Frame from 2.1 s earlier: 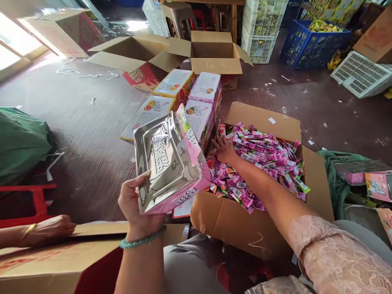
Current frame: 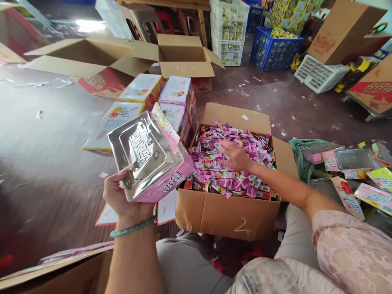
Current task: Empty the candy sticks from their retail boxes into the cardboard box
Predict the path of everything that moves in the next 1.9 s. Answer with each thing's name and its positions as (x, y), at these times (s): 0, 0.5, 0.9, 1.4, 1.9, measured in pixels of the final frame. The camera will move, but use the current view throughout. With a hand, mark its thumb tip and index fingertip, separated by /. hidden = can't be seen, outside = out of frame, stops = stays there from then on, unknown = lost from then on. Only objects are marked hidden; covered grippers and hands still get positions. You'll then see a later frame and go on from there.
pink retail box with silver lining: (150, 155) (152, 160) (158, 160) (183, 151) (184, 149)
left hand: (130, 171)/(133, 165) (129, 172)/(134, 168) (134, 171)/(140, 166) (166, 156)/(167, 158) (170, 154)/(169, 154)
right hand: (219, 162)/(218, 151) (217, 144)/(212, 137) (213, 126)/(219, 128) (211, 141)/(216, 130) (245, 155)/(247, 147)

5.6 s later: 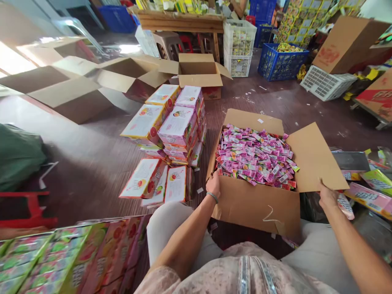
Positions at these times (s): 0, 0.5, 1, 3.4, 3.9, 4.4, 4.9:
cardboard box marked 2: (260, 176) (249, 171) (246, 162) (261, 159) (252, 162) (254, 137) (242, 145)
right hand: (316, 176)/(320, 179) (268, 183)/(275, 171) (278, 178)/(282, 173) (275, 165)/(269, 159) (294, 193)/(285, 184) (284, 149)/(285, 146) (276, 154)/(281, 144)

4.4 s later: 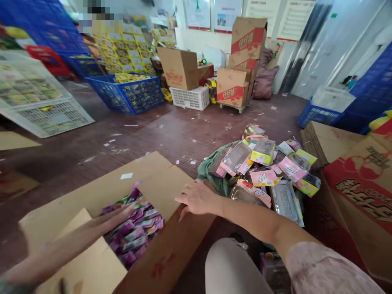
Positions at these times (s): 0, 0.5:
cardboard box marked 2: (126, 233) (114, 264)

